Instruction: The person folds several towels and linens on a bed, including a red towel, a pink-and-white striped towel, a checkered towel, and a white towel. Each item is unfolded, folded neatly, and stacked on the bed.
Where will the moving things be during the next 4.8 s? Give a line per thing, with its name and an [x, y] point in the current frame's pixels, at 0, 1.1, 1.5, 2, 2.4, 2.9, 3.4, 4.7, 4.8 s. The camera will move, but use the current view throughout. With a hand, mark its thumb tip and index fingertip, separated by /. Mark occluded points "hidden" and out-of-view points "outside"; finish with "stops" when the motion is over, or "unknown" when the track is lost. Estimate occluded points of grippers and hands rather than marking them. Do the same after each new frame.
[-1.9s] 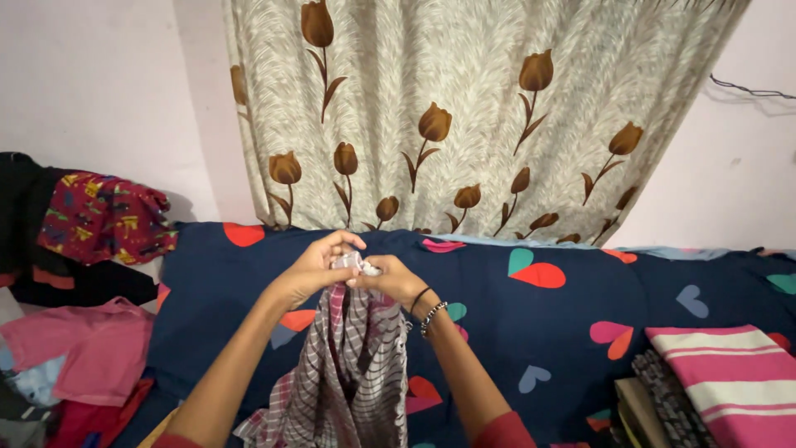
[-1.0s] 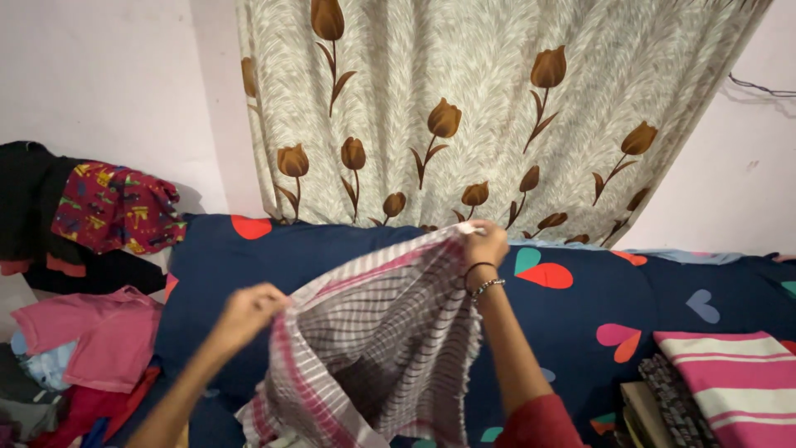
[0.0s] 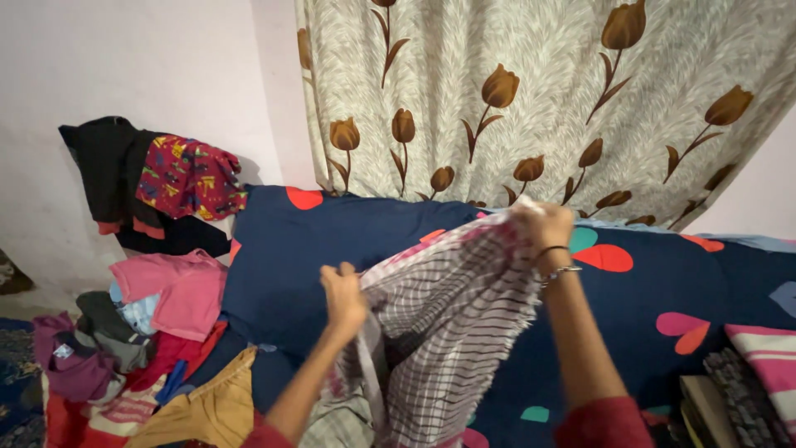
checkered towel with pink border: [442, 324] [393, 354] [393, 365] [426, 315] [416, 325] [424, 332] [426, 363] stops
left hand: [357, 291]/[351, 272] [377, 247]/[386, 237] [389, 269]/[398, 255] [333, 297]/[341, 277] [292, 304]/[298, 286] [347, 294]/[349, 293] [427, 282]/[425, 270] [437, 290]/[431, 284] [439, 296]/[434, 292]
right hand: [516, 209]/[520, 210] [397, 253]/[401, 232] [410, 271]/[406, 260] [498, 201]/[497, 198] [499, 214]/[503, 215] [466, 221]/[464, 218] [441, 262]/[429, 251] [470, 282]/[459, 274] [467, 285]/[458, 278]

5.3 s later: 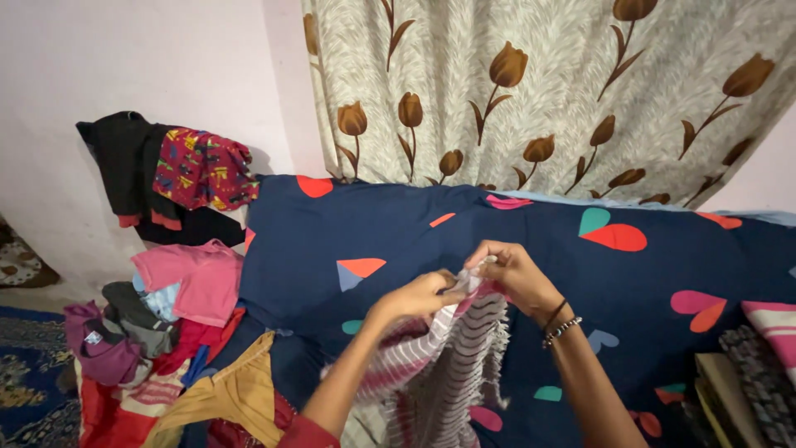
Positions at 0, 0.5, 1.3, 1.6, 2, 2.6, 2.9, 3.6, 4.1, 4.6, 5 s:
checkered towel with pink border: [445, 361] [464, 346] [520, 314] [533, 328] [538, 342] [471, 291] [457, 310] [443, 324] [440, 316] [472, 313] [491, 304]
left hand: [460, 296]/[457, 290] [451, 278]/[448, 267] [371, 312]/[367, 309] [385, 323]/[380, 332] [350, 300]/[350, 295] [252, 200]/[255, 196] [290, 171]/[274, 168] [451, 187]/[459, 186] [435, 249]/[439, 239] [452, 309]/[437, 278] [423, 299]/[420, 304]
right hand: [475, 271]/[470, 269] [501, 253]/[508, 249] [646, 187]/[673, 182] [679, 189]/[706, 183] [772, 226]/[787, 233] [779, 262]/[792, 250] [734, 249]/[721, 241] [468, 195]/[464, 189] [487, 189]/[484, 182] [531, 177]/[531, 167] [574, 183]/[577, 172]

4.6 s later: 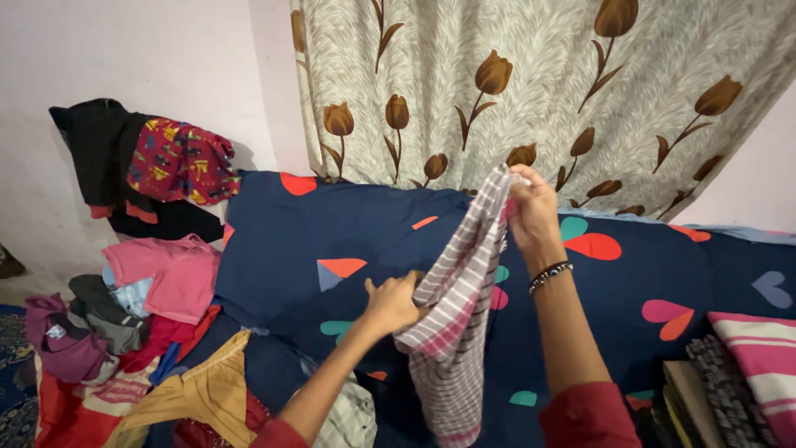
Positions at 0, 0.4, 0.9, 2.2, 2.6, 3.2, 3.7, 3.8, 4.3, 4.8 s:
checkered towel with pink border: [454, 311] [472, 304] [436, 301] [413, 292] [413, 289] [421, 243] [426, 238] [425, 237] [423, 252] [440, 223]
left hand: [435, 307]/[420, 278] [407, 299]/[404, 304] [361, 213]/[365, 215] [352, 366]/[344, 368] [343, 362]/[341, 364] [365, 217]/[360, 217] [375, 224]/[361, 216] [375, 233]/[361, 228] [359, 281]/[355, 288] [349, 173]/[352, 183]
right hand: [512, 180]/[512, 171] [551, 187]/[554, 177] [562, 215]/[561, 211] [428, 361]/[439, 356] [435, 390]/[431, 390] [490, 240]/[485, 239] [467, 257]/[496, 258] [465, 266]/[486, 273] [470, 284]/[473, 286] [518, 215]/[528, 221]

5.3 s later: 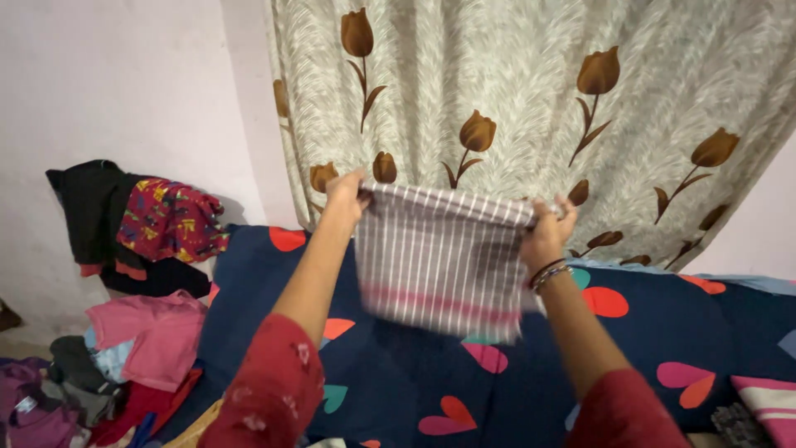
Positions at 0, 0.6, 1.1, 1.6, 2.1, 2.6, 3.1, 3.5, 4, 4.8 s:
checkered towel with pink border: [444, 261] [433, 352] [436, 415] [516, 409] outside outside outside outside outside outside
left hand: [363, 174]/[361, 177] [360, 360]/[360, 363] [362, 348]/[360, 356] [443, 344]/[437, 352] [646, 447]/outside outside outside outside outside outside
right hand: [534, 207]/[557, 202] [519, 352]/[503, 346] [516, 360]/[516, 362] [650, 424]/[653, 439] outside outside outside outside outside outside

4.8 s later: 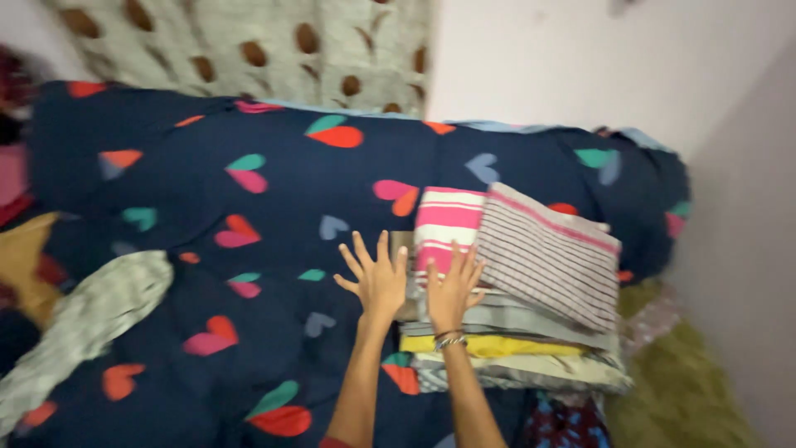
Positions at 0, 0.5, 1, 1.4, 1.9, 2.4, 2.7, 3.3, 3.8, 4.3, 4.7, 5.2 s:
white plaid fringed towel: [87, 321] [87, 321] [87, 321] [87, 321] [87, 321] [86, 314] [63, 292] [32, 274] outside outside outside [27, 225]
left hand: [405, 255]/[383, 235] [198, 313]/[168, 302] [54, 292]/[50, 287] [49, 327]/[47, 329] [91, 349]/[83, 347] [89, 348]/[68, 352] [76, 306]/[82, 308] [25, 242]/[37, 249] outside [4, 188]/[10, 173] [6, 203]/[7, 196] [22, 252]/[10, 246]
right hand: [429, 265]/[456, 245] [210, 308]/[244, 271] [82, 261]/[105, 240] [70, 283]/[74, 261] [109, 350]/[112, 334] [121, 351]/[123, 340] [83, 332]/[98, 315] [78, 244]/[80, 238] [127, 256]/[142, 253] [32, 200]/[51, 174] [21, 168]/[25, 161] [61, 130]/[56, 124]

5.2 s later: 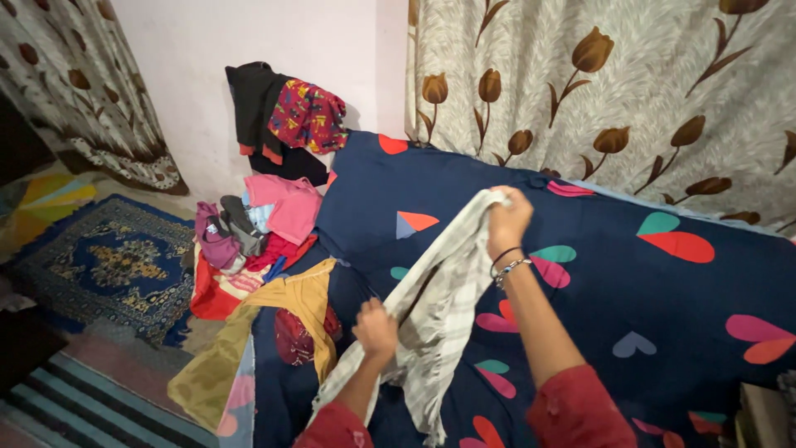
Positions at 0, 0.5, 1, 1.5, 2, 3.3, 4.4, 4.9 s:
white plaid fringed towel: [435, 305] [416, 347] [423, 342] [429, 324] [445, 296] [451, 320] [473, 344] [480, 361]
left hand: [389, 317]/[379, 308] [416, 246]/[413, 257] [384, 264]/[381, 267] [425, 261]/[414, 249] [365, 289]/[359, 285] [406, 265]/[404, 254] [507, 259]/[511, 267] [495, 281]/[495, 282]
right hand: [492, 201]/[491, 193] [420, 271]/[426, 246] [428, 247]/[438, 240] [461, 208]/[461, 204] [531, 198]/[539, 197] [495, 212]/[496, 210] [510, 261]/[499, 249] [520, 267]/[517, 269]

